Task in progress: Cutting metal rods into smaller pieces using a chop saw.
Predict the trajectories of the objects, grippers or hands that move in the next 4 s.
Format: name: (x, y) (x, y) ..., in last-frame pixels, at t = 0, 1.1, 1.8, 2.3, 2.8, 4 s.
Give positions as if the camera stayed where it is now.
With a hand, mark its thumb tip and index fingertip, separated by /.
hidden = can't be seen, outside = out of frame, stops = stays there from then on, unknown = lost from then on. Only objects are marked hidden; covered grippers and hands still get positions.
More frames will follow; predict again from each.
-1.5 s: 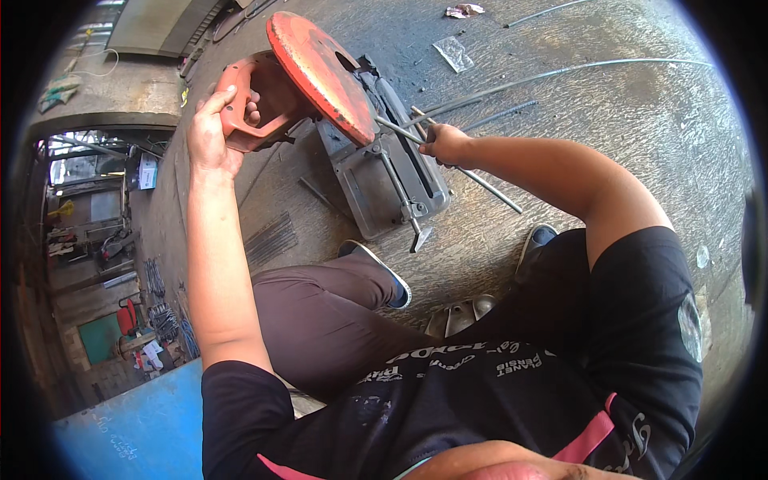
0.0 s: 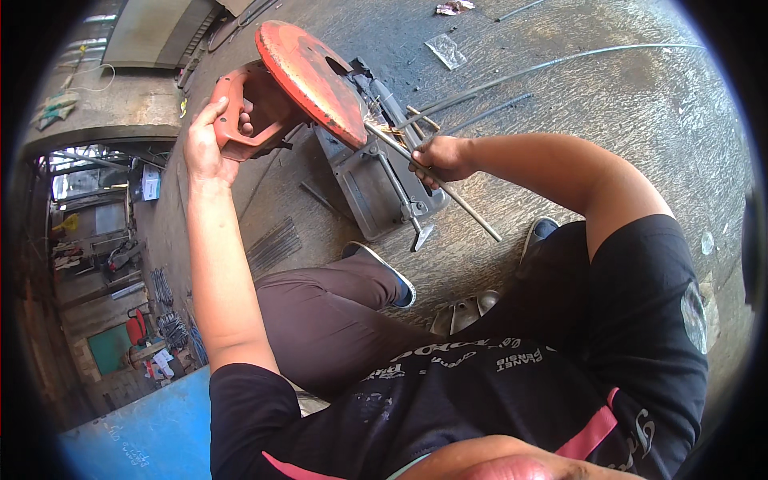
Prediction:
short metal rod: (437, 178) (444, 169) (452, 84) (445, 85) (446, 86) (430, 180)
right hand: (411, 155)/(413, 172) (416, 151)/(419, 163) (419, 91)/(422, 93) (417, 94)/(418, 96) (411, 95)/(419, 98) (404, 154)/(405, 168)

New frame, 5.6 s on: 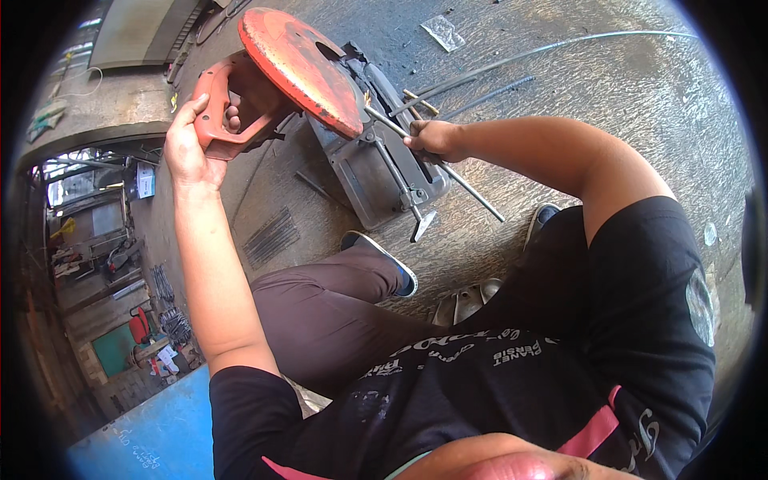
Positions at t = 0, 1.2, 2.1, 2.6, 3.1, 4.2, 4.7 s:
short metal rod: (437, 160) (447, 78) (437, 63) (439, 67) (440, 67) hidden (438, 67)
right hand: (402, 141)/(411, 146) (416, 89)/(422, 94) (410, 78)/(410, 76) (410, 80)/(410, 79) (412, 83)/(412, 82) unknown

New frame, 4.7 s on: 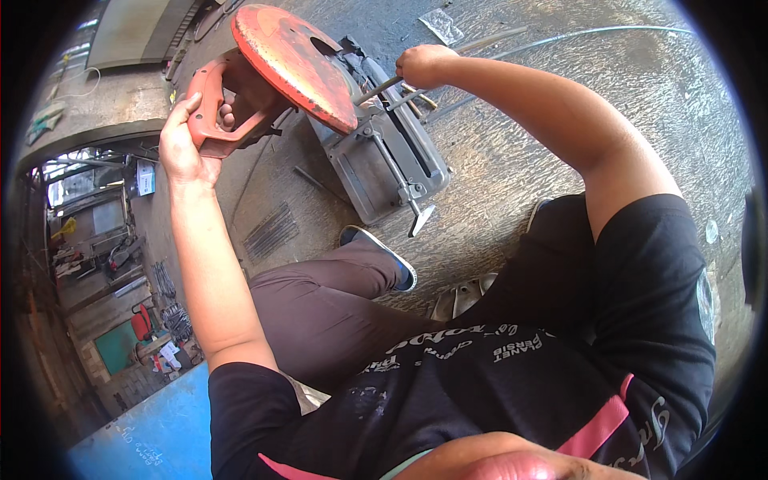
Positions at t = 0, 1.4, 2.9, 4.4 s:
short metal rod: (436, 60) (436, 56) (439, 62) (433, 150)
right hand: (411, 76)/(411, 76) (409, 70)/(410, 71) (404, 80)/(411, 78) (400, 132)/(409, 139)

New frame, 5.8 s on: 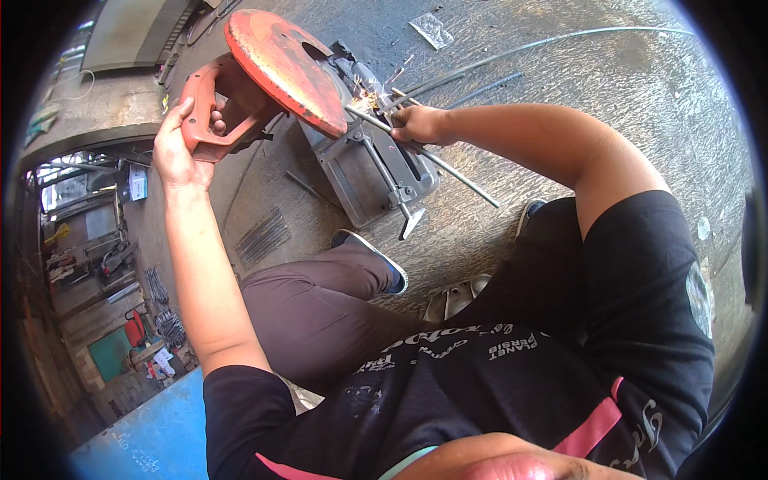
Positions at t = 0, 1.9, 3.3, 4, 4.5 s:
short metal rod: (424, 151) (422, 161) (418, 162) (412, 166) (413, 156)
right hand: (392, 134)/(403, 138) (387, 131)/(390, 146) (383, 140)/(391, 147) (382, 139)/(383, 156) (381, 133)/(386, 149)

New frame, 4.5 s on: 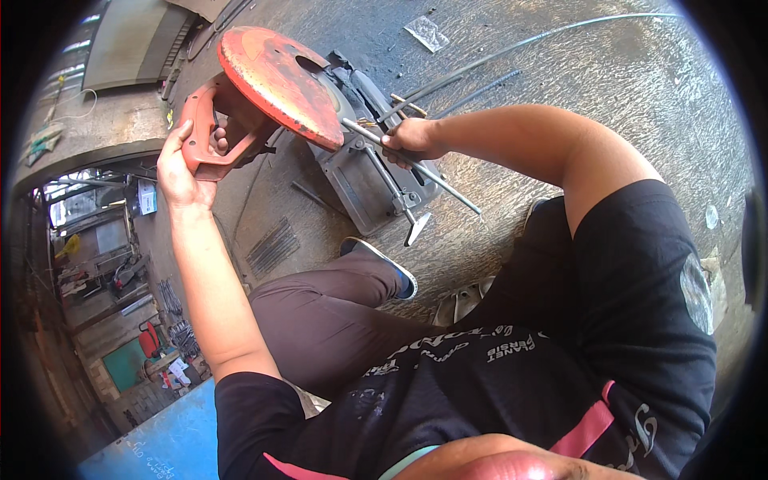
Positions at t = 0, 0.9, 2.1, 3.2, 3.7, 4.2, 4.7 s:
short metal rod: (414, 162) (420, 147) (415, 167) (188, 258) (182, 316) (191, 335) (197, 314)
orange chop saw head with handle: (264, 97) hidden (265, 98) (182, 195) stops
right hand: (382, 141)/(387, 156) (381, 142)/(394, 136) (381, 153)/(390, 154) (135, 239)/(170, 239) (207, 332)/(214, 296) (208, 335)/(217, 311) (204, 292)/(208, 280)

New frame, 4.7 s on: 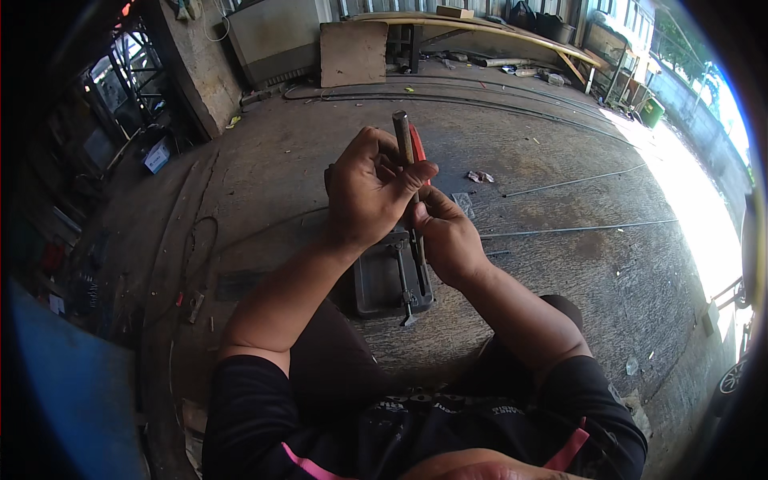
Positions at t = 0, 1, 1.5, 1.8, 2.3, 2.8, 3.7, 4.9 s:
short metal rod: (413, 204) (488, 202) (474, 207) (468, 216) stops
left hand: (427, 169)/(408, 159) (385, 133)/(383, 144) (380, 134)/(378, 140) stops
right hand: (413, 203)/(402, 204) (459, 204)/(475, 211) (445, 211)/(461, 216) (439, 217)/(454, 222) stops

